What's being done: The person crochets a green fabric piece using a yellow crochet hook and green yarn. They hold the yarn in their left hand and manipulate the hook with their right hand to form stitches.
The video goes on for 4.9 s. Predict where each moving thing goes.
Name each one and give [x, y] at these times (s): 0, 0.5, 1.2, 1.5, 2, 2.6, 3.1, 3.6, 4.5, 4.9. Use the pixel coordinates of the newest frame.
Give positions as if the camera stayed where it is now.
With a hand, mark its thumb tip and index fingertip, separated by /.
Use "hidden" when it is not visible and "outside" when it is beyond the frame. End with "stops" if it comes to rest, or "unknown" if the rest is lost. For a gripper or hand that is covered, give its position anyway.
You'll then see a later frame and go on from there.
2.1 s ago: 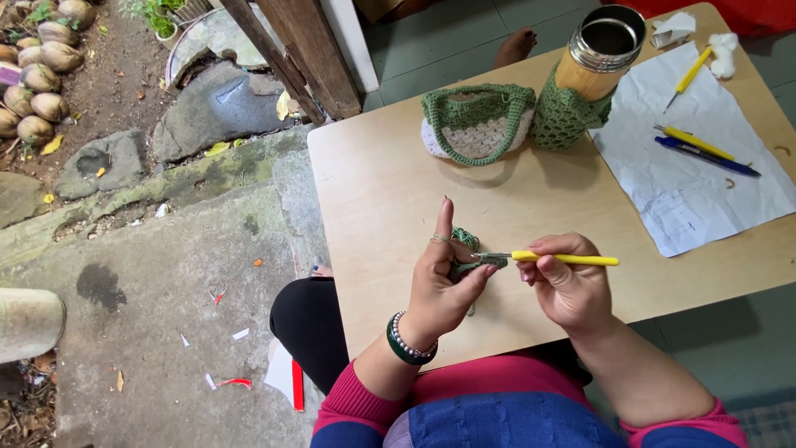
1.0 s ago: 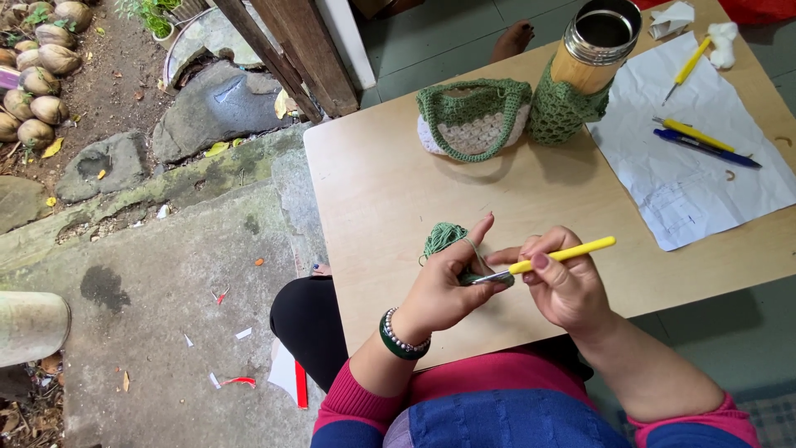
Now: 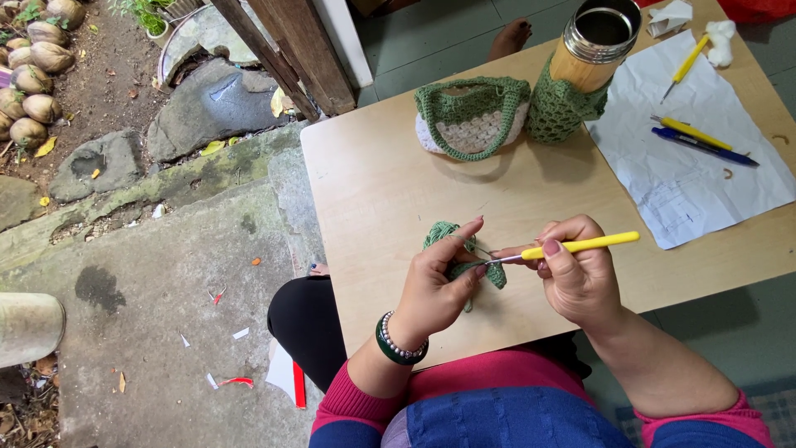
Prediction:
yellow crochet hook: [562, 249] [565, 254] [517, 292] [521, 295] [554, 303] [527, 250] [518, 251] [531, 258] [564, 273] [535, 255]
green crochet piece with yarn: [485, 270] [489, 264] [478, 260] [478, 263] [475, 264] [479, 261] [474, 247] [468, 254] [475, 290] [482, 269]
left hand: [481, 269]/[478, 221] [479, 260]/[482, 228] [479, 262]/[452, 211] [474, 273]/[481, 228] [473, 266]/[469, 218] [491, 267]/[470, 207] [480, 249]/[461, 211] [479, 260]/[440, 204] [483, 307]/[492, 236] [495, 280]/[480, 221]
right hand: [550, 242]/[549, 244] [553, 246]/[550, 247] [495, 284]/[497, 272] [502, 299]/[498, 288] [535, 309]/[530, 296] [523, 241]/[518, 242] [514, 242]/[508, 242] [529, 262]/[523, 254] [560, 279]/[548, 272] [526, 250]/[524, 251]

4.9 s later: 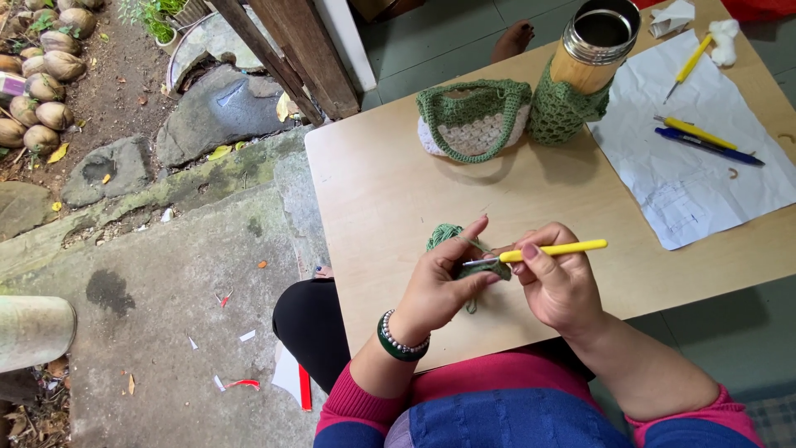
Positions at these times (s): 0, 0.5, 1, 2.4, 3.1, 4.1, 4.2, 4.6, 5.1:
yellow crochet hook: [537, 253] [546, 249] [561, 256] [542, 309] [522, 249] [563, 270] [568, 272] [538, 264] [532, 237]
green crochet piece with yarn: [485, 268] [479, 273] [484, 272] [473, 265] [475, 258] [480, 277] [478, 283] [482, 273] [484, 269]
left hand: [498, 278]/[482, 220] [480, 274]/[476, 226] [473, 272]/[477, 224] [470, 273]/[472, 220] [490, 262]/[473, 213] [483, 286]/[469, 219] [482, 294]/[476, 225] [494, 278]/[484, 223] [480, 266]/[479, 229]
right hand: [528, 248]/[526, 249] [544, 240]/[541, 242] [549, 252]/[551, 248] [525, 314]/[520, 303] [524, 238]/[515, 239] [550, 279]/[542, 268] [555, 283]/[547, 271] [529, 262]/[522, 264] [533, 227]/[525, 231]

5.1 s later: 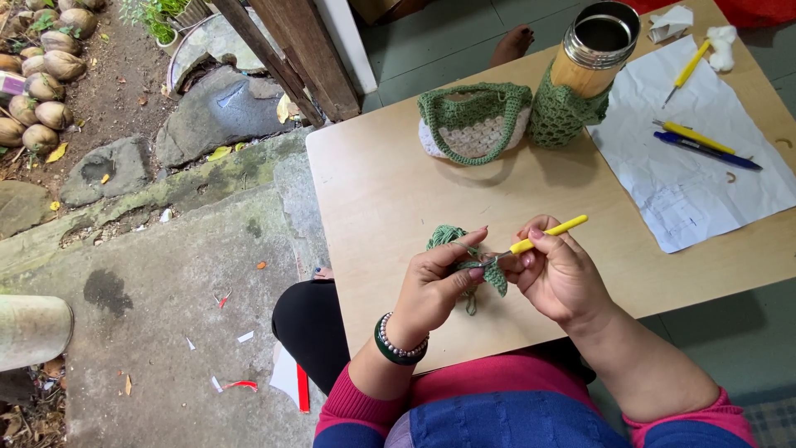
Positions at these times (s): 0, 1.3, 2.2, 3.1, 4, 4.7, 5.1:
yellow crochet hook: [535, 240] [518, 297] [533, 250] [532, 263] [570, 297] [543, 249] [544, 243]
green crochet piece with yarn: [488, 271] [479, 267] [487, 264] [474, 258] [474, 299] [494, 269] [491, 265]
left hand: [484, 268]/[483, 231] [471, 271]/[481, 227] [494, 272]/[490, 228] [478, 265]/[455, 213] [475, 307]/[498, 255] [495, 268]/[493, 236] [481, 260]/[482, 229]
right hand: [536, 230]/[528, 234] [497, 300]/[493, 296] [531, 239]/[525, 243] [526, 267]/[512, 253] [556, 307]/[541, 295] [539, 239]/[525, 242] [539, 235]/[529, 237]

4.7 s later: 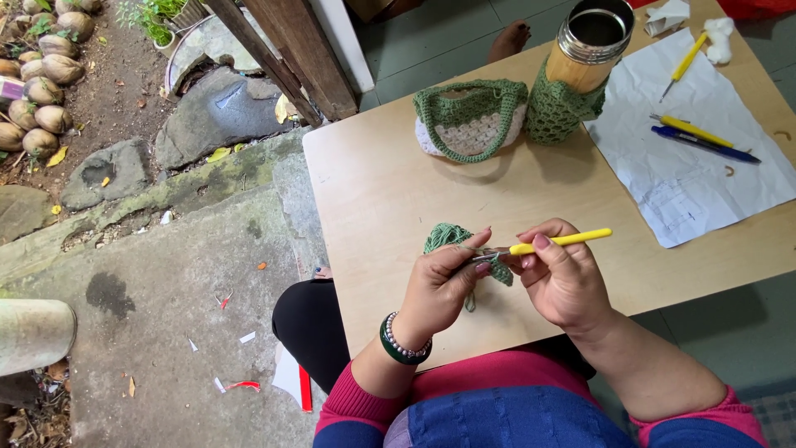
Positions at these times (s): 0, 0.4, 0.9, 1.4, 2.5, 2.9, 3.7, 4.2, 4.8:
yellow crochet hook: [542, 245] [544, 239] [554, 238] [556, 257] [526, 314] [548, 301] [518, 245] [525, 248] [528, 252]
green crochet piece with yarn: [494, 266] [490, 262] [489, 272] [487, 262] [475, 269] [482, 270] [482, 267] [479, 264] [474, 262]
left hand: [494, 266]/[492, 233] [481, 258]/[480, 227] [473, 262]/[478, 223] [473, 261]/[476, 226] [464, 268]/[473, 224] [470, 266]/[473, 225] [495, 269]/[473, 208] [490, 268]/[473, 209] [490, 263]/[457, 202]
right hand: [538, 236]/[525, 239] [539, 231]/[529, 234] [547, 229]/[543, 236] [533, 245]/[523, 248] [507, 313]/[498, 301] [529, 299]/[521, 288] [519, 237]/[503, 238] [517, 239]/[509, 243] [516, 244]/[504, 244]

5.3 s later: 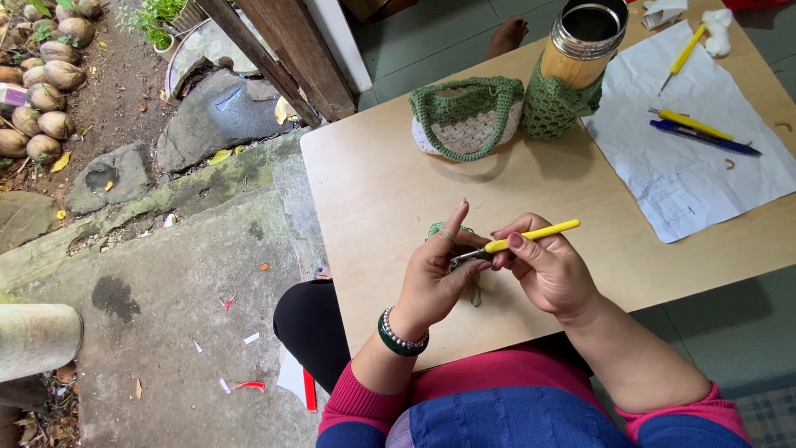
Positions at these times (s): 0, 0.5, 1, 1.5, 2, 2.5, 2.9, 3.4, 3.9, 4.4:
yellow crochet hook: [517, 240] [515, 246] [531, 259] [558, 276] [525, 265] [539, 243] [546, 254] [561, 269] [552, 278] [515, 305]
green crochet piece with yarn: [470, 255] [469, 250] [482, 253] [472, 286] [470, 276] [486, 267] [485, 277] [480, 274] stops
left hand: [490, 265]/[466, 202] [471, 249]/[442, 205] [474, 264]/[414, 209] [470, 291]/[453, 213] [487, 279]/[466, 216] [470, 269]/[452, 209] [471, 275]/[454, 214] [466, 268]/[455, 222] [464, 266]/[460, 227] [472, 274]/[442, 215]
right hand: [512, 235]/[499, 235] [511, 240]/[499, 235] [530, 266]/[519, 252] [547, 285]/[536, 273] [517, 265]/[505, 265] [539, 236]/[532, 239] [543, 248]/[539, 248] [544, 265]/[540, 262] [532, 270]/[529, 264] [495, 296]/[497, 282]

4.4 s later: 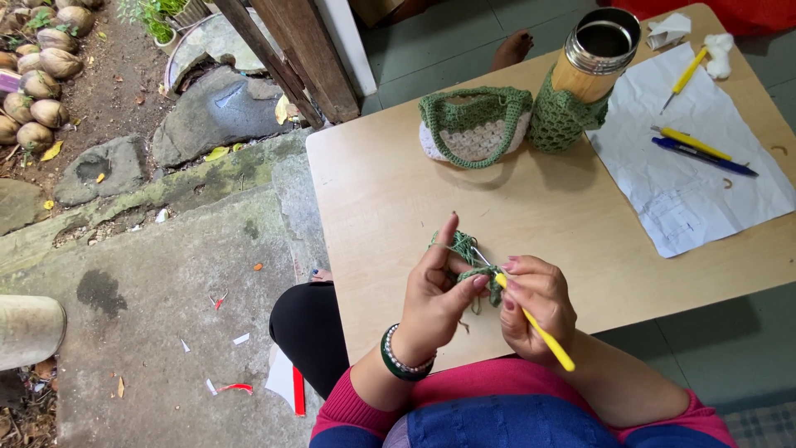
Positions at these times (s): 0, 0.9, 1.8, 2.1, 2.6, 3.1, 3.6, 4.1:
yellow crochet hook: [525, 310] [567, 298] [534, 256] [534, 253] [520, 258] [523, 265] [558, 279] [536, 275]
green crochet piece with yarn: [485, 277] [478, 283] [478, 271] [478, 269] [472, 268] [473, 261] [471, 284] [475, 282]
left hand: [481, 278]/[452, 219] [474, 284]/[478, 230] [481, 268]/[463, 215] [484, 274]/[462, 216] [484, 267]/[456, 214] [480, 268]/[430, 212] [478, 294]/[460, 220] [492, 286]/[470, 225]
right hand: [504, 301]/[507, 287] [548, 294]/[540, 288] [533, 250]/[523, 249] [534, 245]/[522, 244] [520, 251]/[509, 247] [524, 266]/[514, 253] [546, 288]/[536, 276] [522, 273]/[516, 272]

